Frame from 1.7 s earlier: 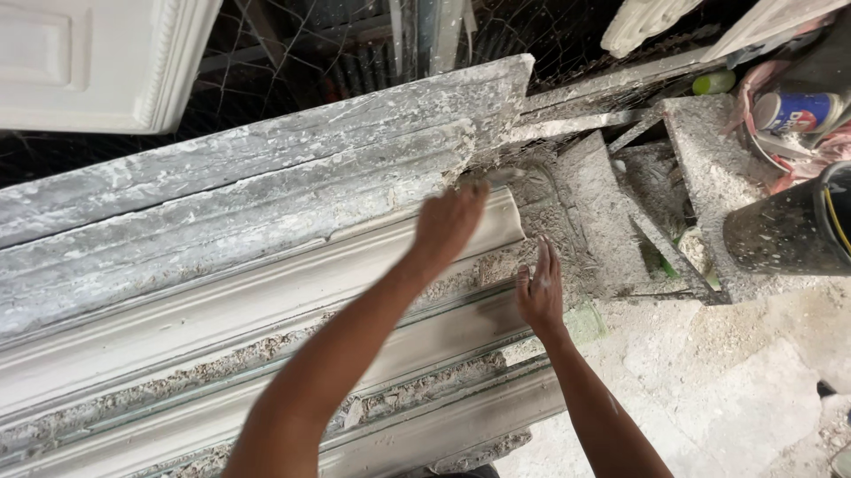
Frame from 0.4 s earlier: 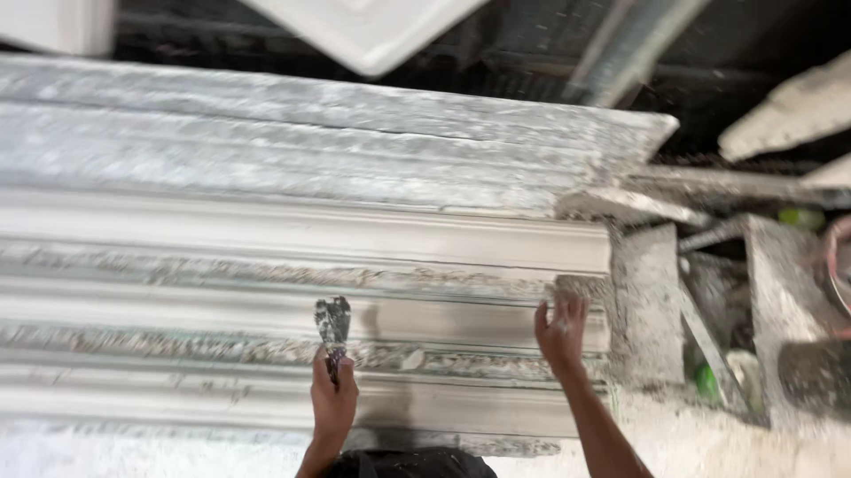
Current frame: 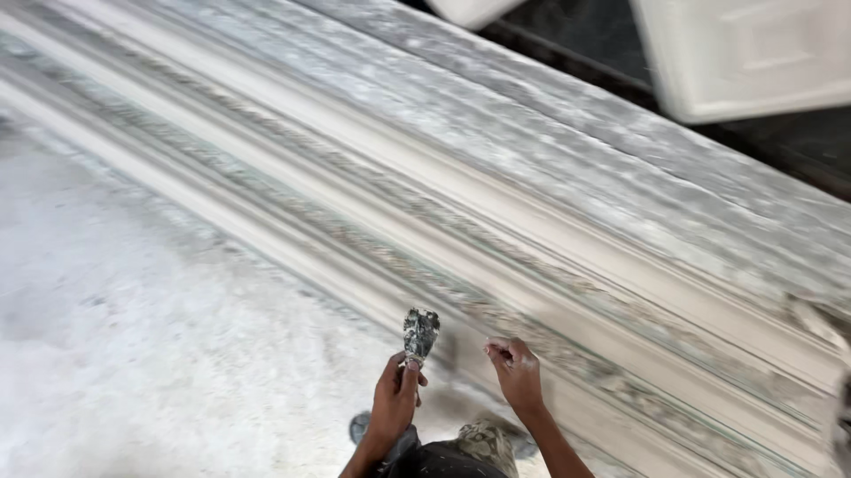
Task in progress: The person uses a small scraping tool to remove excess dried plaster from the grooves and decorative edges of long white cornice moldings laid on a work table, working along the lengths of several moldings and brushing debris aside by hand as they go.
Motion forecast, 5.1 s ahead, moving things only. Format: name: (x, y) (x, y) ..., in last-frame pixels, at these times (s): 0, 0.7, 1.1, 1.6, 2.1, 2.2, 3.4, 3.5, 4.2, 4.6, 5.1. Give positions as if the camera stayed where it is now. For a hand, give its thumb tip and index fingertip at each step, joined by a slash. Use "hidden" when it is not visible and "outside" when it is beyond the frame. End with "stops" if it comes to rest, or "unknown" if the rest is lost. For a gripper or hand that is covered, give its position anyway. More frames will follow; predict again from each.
small plaster-crusted metal scraper: (418, 345) (196, 347) (37, 292) (17, 234) (4, 131) (36, 113) (50, 105) (51, 106) (24, 94) (19, 76) (40, 90)
left hand: (414, 362)/(418, 353) (196, 366)/(208, 363) (42, 302)/(54, 302) (12, 228)/(23, 244) (4, 128)/(18, 142) (25, 117)/(42, 132) (65, 124)/(68, 118) (61, 121)/(65, 117) (26, 111)/(28, 100) (7, 103)/(14, 84) (17, 96)/(33, 98)
right hand: (489, 347)/(490, 341) (247, 274)/(251, 270) (88, 240)/(96, 243) (38, 209)/(46, 208) (1, 157)/(20, 131) (26, 132)/(46, 112) (39, 107)/(60, 103) (41, 108)/(60, 103) (20, 99)/(37, 92) (5, 79)/(27, 95) (76, 129)/(104, 141)

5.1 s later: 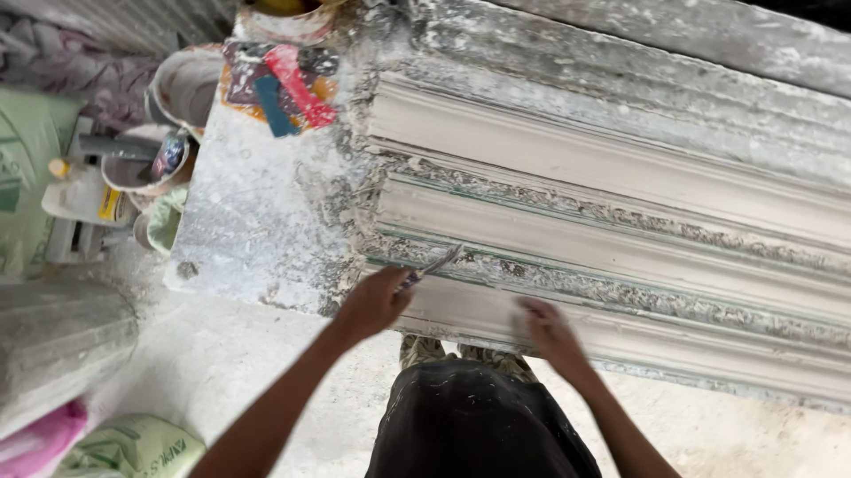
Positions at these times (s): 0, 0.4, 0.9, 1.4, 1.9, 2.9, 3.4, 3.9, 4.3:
small plaster-crusted metal scraper: (425, 270) (442, 262) (384, 245) (500, 285) (491, 293) (545, 308) (554, 312) (574, 315) (562, 301)
left hand: (415, 291)/(414, 280) (421, 273)/(426, 259) (367, 262)/(380, 238) (476, 289)/(497, 282) (456, 299)/(478, 290) (524, 309)/(529, 302) (517, 311)/(533, 304) (542, 314)/(558, 308) (533, 305)/(544, 293)
right hand: (531, 316)/(522, 304) (611, 343)/(664, 335) (602, 340)/(653, 332) (601, 351)/(663, 337) (598, 352)/(664, 342) (594, 353)/(665, 352) stops

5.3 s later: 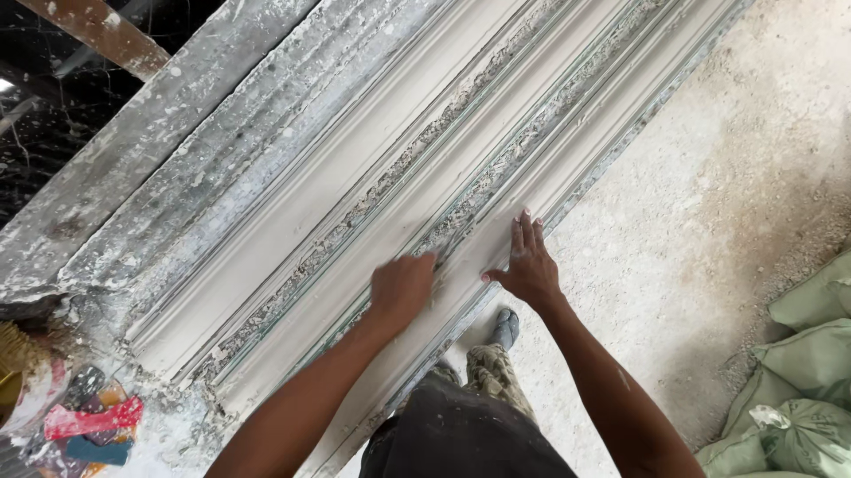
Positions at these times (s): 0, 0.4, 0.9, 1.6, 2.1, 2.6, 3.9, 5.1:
small plaster-crusted metal scraper: (437, 262) (411, 284) (444, 249) (471, 220) (576, 118) (457, 227) (572, 91) (617, 51)
left hand: (427, 271)/(428, 266) (398, 292)/(402, 288) (425, 260)/(432, 252) (450, 249)/(453, 232) (571, 150)/(566, 147) (454, 253)/(437, 236) (561, 107)/(555, 101) (612, 75)/(606, 62)
right hand: (483, 281)/(519, 217) (482, 282)/(517, 218) (480, 284)/(517, 221) (562, 187)/(568, 156) (569, 175)/(608, 116) (569, 170)/(612, 114) (629, 101)/(637, 102) (654, 76)/(688, 23)

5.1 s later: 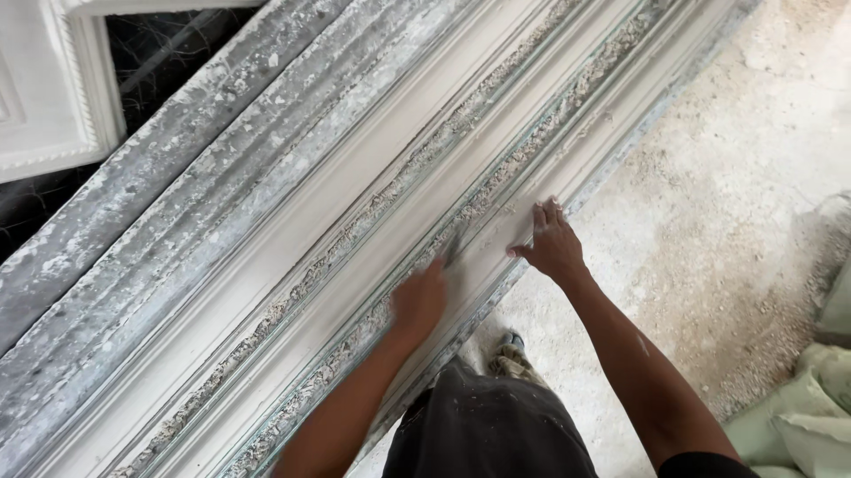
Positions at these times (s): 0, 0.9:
small plaster-crusted metal scraper: (449, 251) (537, 180)
left hand: (442, 278)/(441, 259) (524, 209)/(526, 190)
right hand: (507, 256)/(539, 204) (504, 268)/(527, 222)

